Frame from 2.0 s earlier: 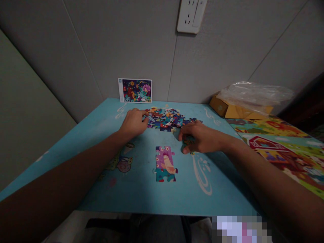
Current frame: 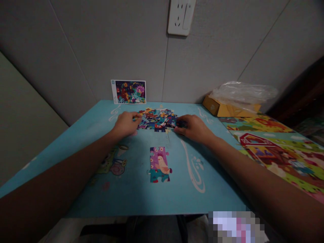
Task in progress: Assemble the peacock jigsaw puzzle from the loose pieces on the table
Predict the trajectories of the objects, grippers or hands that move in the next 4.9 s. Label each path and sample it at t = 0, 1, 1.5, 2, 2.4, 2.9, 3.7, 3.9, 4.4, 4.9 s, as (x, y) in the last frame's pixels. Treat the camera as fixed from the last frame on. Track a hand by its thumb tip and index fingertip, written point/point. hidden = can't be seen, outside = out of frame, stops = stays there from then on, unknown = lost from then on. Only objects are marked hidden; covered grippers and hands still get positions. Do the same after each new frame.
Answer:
dark blue patterned puzzle piece: (178, 124) (162, 123) (159, 120) (140, 120) hidden hidden hidden hidden hidden hidden
white and yellow puzzle piece: hidden hidden hidden hidden (181, 127) (183, 115) (141, 117) (132, 120) hidden hidden
left hand: (140, 117)/(141, 116) (158, 130)/(162, 115) (155, 123)/(157, 121) (137, 119)/(141, 117) (138, 121)/(141, 121) (138, 119)/(141, 119) (136, 110)/(143, 108) (128, 115)/(133, 113) (141, 117)/(139, 115) (140, 115)/(142, 116)
right hand: (175, 128)/(176, 121) (170, 124)/(165, 122) (171, 128)/(163, 130) (180, 135)/(180, 124) (179, 130)/(179, 125) (184, 112)/(183, 114) (174, 123)/(169, 122) (176, 124)/(172, 123) (181, 124)/(178, 123) (191, 119)/(185, 117)

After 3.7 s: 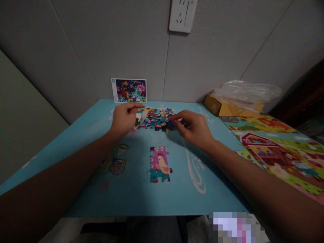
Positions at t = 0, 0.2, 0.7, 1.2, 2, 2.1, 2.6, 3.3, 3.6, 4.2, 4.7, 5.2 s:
navy and teal puzzle piece with orange spot: hidden hidden hidden hidden (161, 125) (161, 125) (150, 118) (146, 145) (144, 151) (143, 153) stops
white and yellow puzzle piece: (142, 116) (133, 119) hidden hidden hidden hidden hidden hidden hidden hidden (128, 123) (128, 123)
left hand: (137, 109)/(143, 107) (128, 113)/(133, 112) (141, 116)/(139, 113) (141, 114)/(142, 114) (157, 123)/(160, 118) (157, 123)/(158, 120) (148, 117)/(147, 117) (151, 140)/(145, 143) (150, 145)/(140, 149) (149, 149)/(134, 144) (147, 154)/(137, 148) (147, 155)/(137, 149)
right hand: (175, 122)/(170, 121) (177, 123)/(172, 122) (182, 123)/(178, 122) (192, 118)/(186, 116) (168, 124)/(168, 133) (168, 123)/(169, 132) (162, 156)/(161, 143) (161, 166)/(159, 150) (162, 165)/(159, 151) (161, 166)/(159, 151) (162, 164)/(157, 148) (164, 162)/(154, 156)

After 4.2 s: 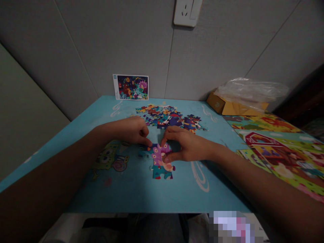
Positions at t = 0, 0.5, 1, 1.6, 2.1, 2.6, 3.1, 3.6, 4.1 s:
purple and orange puzzle piece: hidden hidden hidden hidden (190, 121) (188, 123) (172, 122) (143, 110) hidden
left hand: (151, 146)/(136, 141) (149, 151)/(139, 145) (149, 152)/(139, 146) (153, 153)/(144, 148) (157, 154)/(163, 143) (159, 158)/(166, 147) (165, 133)/(163, 130) (144, 111)/(140, 116) (144, 114)/(140, 114)
right hand: (164, 163)/(161, 148) (164, 161)/(160, 145) (167, 159)/(156, 153) (167, 160)/(157, 153) (195, 112)/(192, 112) (184, 130)/(187, 124) (175, 118)/(178, 124) (183, 126)/(187, 125) (183, 129)/(188, 124)

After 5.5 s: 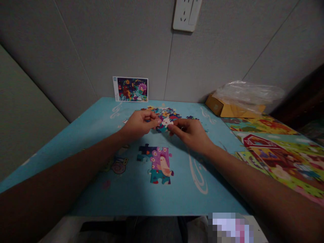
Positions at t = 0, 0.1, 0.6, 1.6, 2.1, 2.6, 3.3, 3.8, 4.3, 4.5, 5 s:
puzzle piece with white rabbit: (165, 124) (164, 124) (146, 111) hidden hidden hidden hidden hidden hidden hidden hidden
purple puzzle piece with green leaves: hidden hidden (187, 122) (187, 111) (164, 121) (163, 121) (162, 121) (138, 112) hidden hidden hidden
left hand: (161, 121)/(157, 124) (161, 120)/(157, 124) (142, 107)/(140, 113) (150, 114)/(148, 117) (161, 122)/(163, 124) (159, 123)/(164, 116) (157, 120)/(160, 116) (136, 110)/(138, 107) (140, 116)/(140, 115) (143, 116)/(142, 116) (144, 115)/(143, 116)
right hand: (169, 126)/(169, 133) (167, 127)/(170, 137) (190, 115)/(188, 117) (194, 108)/(193, 113) (168, 121)/(168, 128) (169, 121)/(172, 119) (164, 131)/(170, 123) (198, 121)/(201, 117) (195, 126)/(203, 126) (193, 126)/(205, 126) (194, 127)/(202, 125)

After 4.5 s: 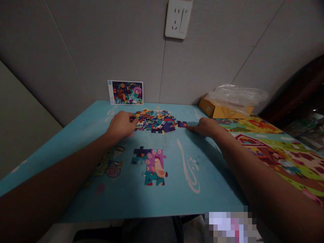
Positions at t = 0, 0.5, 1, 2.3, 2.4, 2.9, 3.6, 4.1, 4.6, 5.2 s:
light blue puzzle piece: (192, 128) (192, 128) (192, 129) (158, 127) (155, 121) (135, 121) hidden hidden hidden hidden
left hand: (138, 119)/(137, 119) (139, 118)/(139, 119) (140, 117)/(140, 117) (154, 125)/(155, 122) (149, 118)/(149, 116) (133, 118)/(131, 120) (147, 124)/(144, 120) (147, 123)/(145, 116) (148, 126)/(146, 118) (148, 122)/(146, 114)
right hand: (187, 127)/(198, 128) (188, 129)/(196, 126) (187, 131)/(198, 134) (162, 125)/(161, 119) (169, 120)/(167, 115) (181, 127)/(179, 120) (166, 128)/(168, 117) (177, 125)/(173, 121) (161, 135)/(156, 128) (172, 125)/(169, 119)

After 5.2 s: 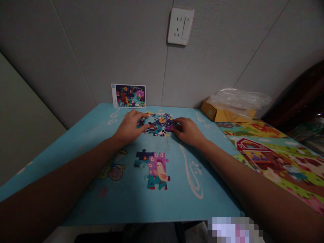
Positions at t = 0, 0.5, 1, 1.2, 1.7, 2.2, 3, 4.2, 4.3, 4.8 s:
magenta puzzle piece: (171, 127) (169, 127) (172, 127) (172, 125) (163, 123) (161, 135) (169, 158) (171, 163) stops
left hand: (150, 125)/(148, 117) (149, 128)/(149, 121) (150, 128)/(150, 121) (150, 128)/(150, 121) (158, 131)/(158, 122) (155, 129)/(162, 128) (159, 141)/(160, 143) (153, 156)/(146, 154) stops
right hand: (174, 129)/(171, 122) (173, 130)/(171, 123) (174, 132)/(170, 122) (177, 129)/(173, 120) (165, 126)/(168, 127) (162, 131)/(164, 131) (168, 156)/(171, 154) (172, 161)/(176, 155) (172, 161)/(177, 155) (167, 162)/(174, 155)

